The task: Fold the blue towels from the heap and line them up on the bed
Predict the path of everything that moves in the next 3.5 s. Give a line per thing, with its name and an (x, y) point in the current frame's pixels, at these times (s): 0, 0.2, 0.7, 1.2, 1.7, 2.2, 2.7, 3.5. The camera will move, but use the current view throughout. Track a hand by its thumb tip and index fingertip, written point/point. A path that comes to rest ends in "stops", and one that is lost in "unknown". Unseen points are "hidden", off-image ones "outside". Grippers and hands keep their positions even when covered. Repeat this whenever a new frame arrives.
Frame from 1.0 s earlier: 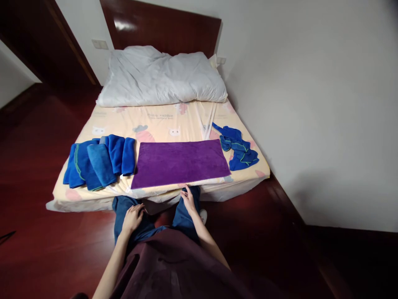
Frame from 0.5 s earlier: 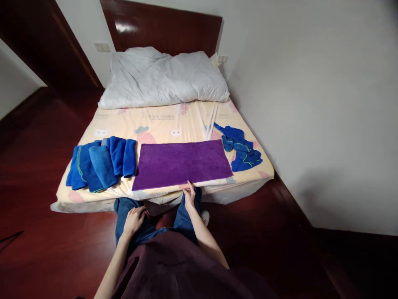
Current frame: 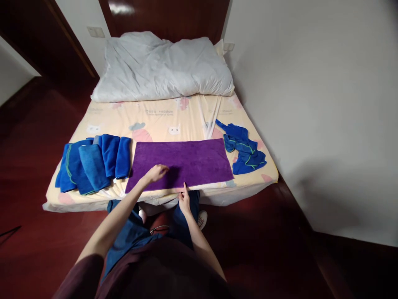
purple towel: (180, 164) (180, 164) (180, 164) (183, 165) (182, 163) (180, 161) (169, 135) (169, 134)
left hand: (167, 170)/(170, 170) (175, 150)/(177, 151) (184, 143)/(186, 140) (185, 140)/(185, 138) (184, 135)/(185, 133) (177, 117)/(178, 117) (109, 85)/(114, 90) (99, 91)/(97, 82)
right hand: (180, 193)/(184, 183) (182, 193)/(184, 183) (184, 192)/(184, 183) (184, 192)/(184, 183) (184, 191)/(185, 184) (205, 179)/(205, 175) (231, 120)/(236, 117) (232, 119)/(242, 115)

